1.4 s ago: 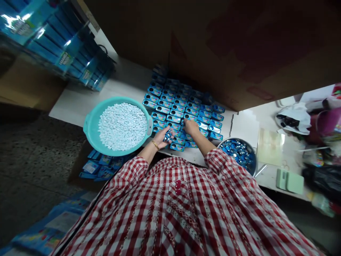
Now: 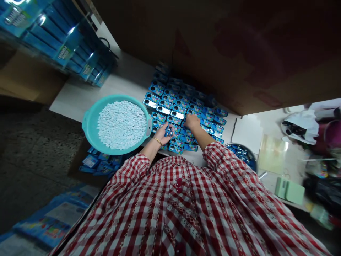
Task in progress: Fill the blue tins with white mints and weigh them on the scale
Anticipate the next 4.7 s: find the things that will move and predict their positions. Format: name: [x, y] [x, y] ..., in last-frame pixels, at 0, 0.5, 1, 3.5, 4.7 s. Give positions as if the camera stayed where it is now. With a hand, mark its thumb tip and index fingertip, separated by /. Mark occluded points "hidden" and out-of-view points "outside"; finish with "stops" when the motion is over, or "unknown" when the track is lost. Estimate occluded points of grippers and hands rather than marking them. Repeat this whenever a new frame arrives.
handful of small shiny blue pieces: [168, 132] [171, 130] [172, 128] [180, 119] [180, 116]
left hand: [168, 122]/[170, 126] [170, 120]/[173, 125] [171, 116]/[174, 124] [182, 119]/[184, 113] [182, 114]/[183, 111]
right hand: [185, 125]/[187, 118] [182, 125]/[178, 124] [187, 120]/[190, 113] [190, 107]/[192, 104] [194, 98]/[195, 97]

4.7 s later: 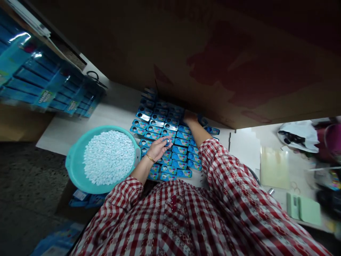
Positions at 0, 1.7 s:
left hand: [169, 140]/[170, 137] [162, 136]/[158, 136]

